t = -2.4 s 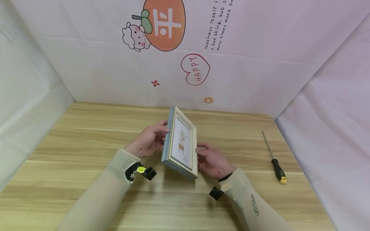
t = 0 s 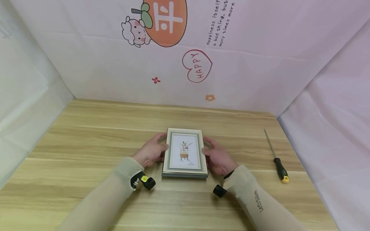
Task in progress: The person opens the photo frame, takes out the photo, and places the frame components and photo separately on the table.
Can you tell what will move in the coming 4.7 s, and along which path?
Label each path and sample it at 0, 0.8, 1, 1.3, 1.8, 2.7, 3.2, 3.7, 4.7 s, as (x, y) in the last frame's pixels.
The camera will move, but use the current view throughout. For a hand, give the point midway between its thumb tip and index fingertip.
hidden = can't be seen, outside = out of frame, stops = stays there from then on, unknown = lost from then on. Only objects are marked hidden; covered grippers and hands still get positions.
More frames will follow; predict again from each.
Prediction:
cream and blue picture frame: (185, 152) (185, 153) (185, 153) (185, 154) (184, 154) (184, 154) (184, 154) (184, 154) (178, 147)
left hand: (171, 139) (172, 138) (172, 138) (171, 139) (171, 142) (171, 170) (174, 172) (175, 174) (171, 166)
right hand: (206, 143) (206, 145) (205, 145) (206, 144) (207, 147) (204, 167) (206, 165) (206, 164) (214, 154)

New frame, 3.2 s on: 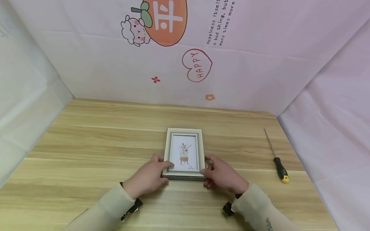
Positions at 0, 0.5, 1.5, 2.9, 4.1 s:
cream and blue picture frame: (184, 153) (184, 153) (178, 147) (128, 121) (117, 118)
left hand: (174, 172) (175, 173) (171, 166) (123, 137) (108, 133)
right hand: (206, 164) (206, 163) (214, 154) (226, 152) unknown

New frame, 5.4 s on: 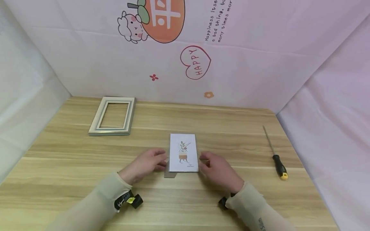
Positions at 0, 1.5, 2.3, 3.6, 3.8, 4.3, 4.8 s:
clear plastic sheet: (183, 153) (183, 153) (183, 144) (218, 123) (219, 121) stops
left hand: (169, 153) (174, 158) (174, 153) (150, 146) (150, 147) (152, 149) (160, 147)
right hand: (202, 159) (201, 164) (201, 161) (236, 132) (237, 130) (239, 125) (225, 133)

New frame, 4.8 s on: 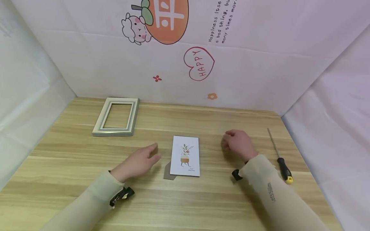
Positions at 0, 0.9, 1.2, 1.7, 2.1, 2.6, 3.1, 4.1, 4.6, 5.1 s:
potted plant photo: (185, 156) (185, 157) (185, 157) (187, 156) (187, 150) (185, 150) (183, 142) (203, 125) (202, 119) (202, 120)
left hand: (162, 149) (175, 160) (175, 160) (177, 160) (176, 156) (178, 154) (176, 148) (166, 144) (163, 144) (162, 145)
right hand: (228, 135) (204, 163) (204, 162) (205, 160) (204, 162) (202, 164) (201, 164) (217, 134) (216, 125) (216, 129)

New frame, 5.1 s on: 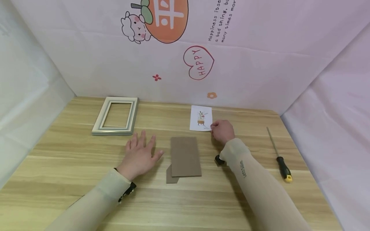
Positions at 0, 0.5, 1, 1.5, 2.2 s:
brown backing board with stand: (186, 157) (186, 157) (186, 157) (186, 157) (168, 149)
right hand: (215, 128) (214, 126) (214, 131) (209, 147) (214, 153)

